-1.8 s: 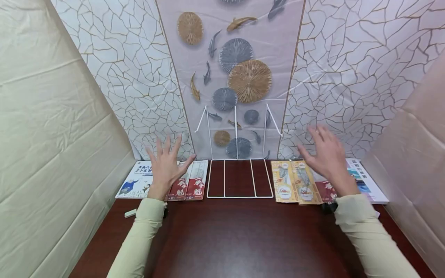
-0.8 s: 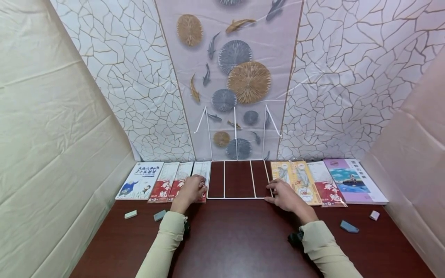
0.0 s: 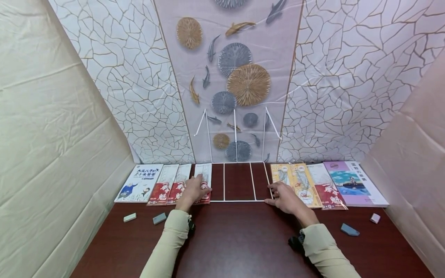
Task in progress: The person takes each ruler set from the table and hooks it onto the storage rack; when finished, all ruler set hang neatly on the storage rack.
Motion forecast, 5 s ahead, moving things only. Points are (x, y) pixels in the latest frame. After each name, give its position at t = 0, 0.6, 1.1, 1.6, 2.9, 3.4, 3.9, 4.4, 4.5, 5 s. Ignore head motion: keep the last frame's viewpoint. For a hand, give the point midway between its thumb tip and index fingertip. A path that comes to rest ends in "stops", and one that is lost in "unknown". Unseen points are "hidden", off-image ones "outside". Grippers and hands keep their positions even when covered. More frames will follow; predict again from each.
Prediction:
red and clear ruler set pack: (202, 183) (198, 175) (196, 167) (197, 166) (200, 159) (205, 149) (204, 145) stops
left hand: (211, 180) (200, 168) (199, 164) (200, 163) (201, 154) (205, 144) (205, 143) (199, 152) (197, 155) (191, 185)

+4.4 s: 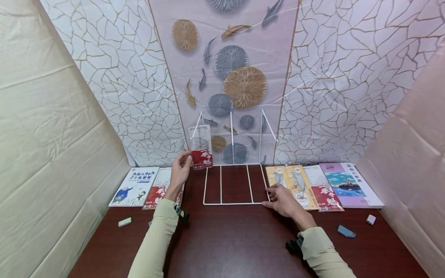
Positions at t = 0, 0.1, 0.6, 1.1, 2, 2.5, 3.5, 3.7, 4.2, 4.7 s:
red and clear ruler set pack: (175, 186) (175, 186) (175, 186) (184, 187) (178, 178) (175, 173) (192, 169) (193, 168) (197, 160) (197, 157)
left hand: (196, 154) (193, 157) (187, 188) (192, 185) (177, 171) (173, 170) (189, 167) (190, 166) (195, 159) (194, 160)

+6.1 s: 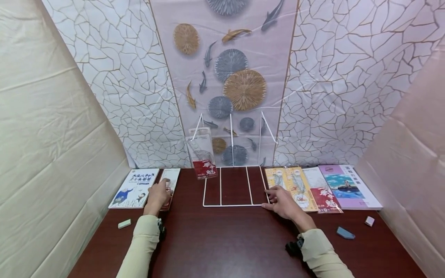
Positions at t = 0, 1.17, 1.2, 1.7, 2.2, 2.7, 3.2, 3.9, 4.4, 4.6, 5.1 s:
red and clear ruler set pack: (168, 188) (162, 171) (162, 171) (196, 177) (230, 179) (232, 175) (235, 158) (233, 152) stops
left hand: (175, 183) (163, 171) (164, 171) (197, 178) (227, 178) (230, 173) (232, 155) (234, 171) (216, 192) (211, 195) (211, 194)
right hand: (267, 196) (267, 196) (267, 196) (267, 196) (267, 196) (267, 196) (267, 196) (267, 196) (267, 195) (275, 183) (283, 188)

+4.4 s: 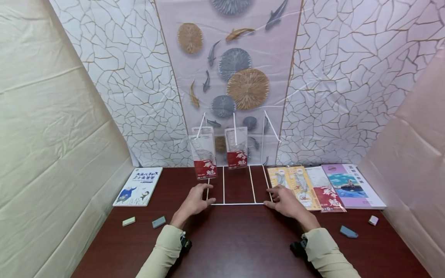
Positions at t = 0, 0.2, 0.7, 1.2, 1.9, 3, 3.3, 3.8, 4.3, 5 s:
yellow ruler set pack: (280, 185) (280, 185) (281, 188) (281, 186) (274, 176) (273, 161) (269, 155) (271, 153) stops
right hand: (270, 194) (278, 182) (286, 187) (289, 176) (285, 174) (281, 159) (278, 150) (283, 151) (299, 177) (304, 180)

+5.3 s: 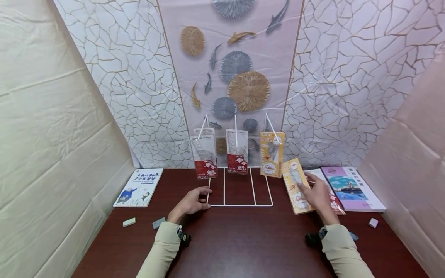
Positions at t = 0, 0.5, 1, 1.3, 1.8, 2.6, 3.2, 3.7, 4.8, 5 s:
yellow ruler set pack: (298, 186) (297, 174) (286, 171) (279, 171) (276, 168) (271, 159) stops
red and clear ruler set pack: (325, 191) (325, 191) (325, 191) (325, 191) (325, 191) (325, 191) (316, 188) (315, 188) (315, 152) (318, 145)
right hand: (305, 177) (306, 172) (296, 171) (289, 171) (287, 166) (290, 169) (313, 182) (316, 186) (324, 154) (323, 149)

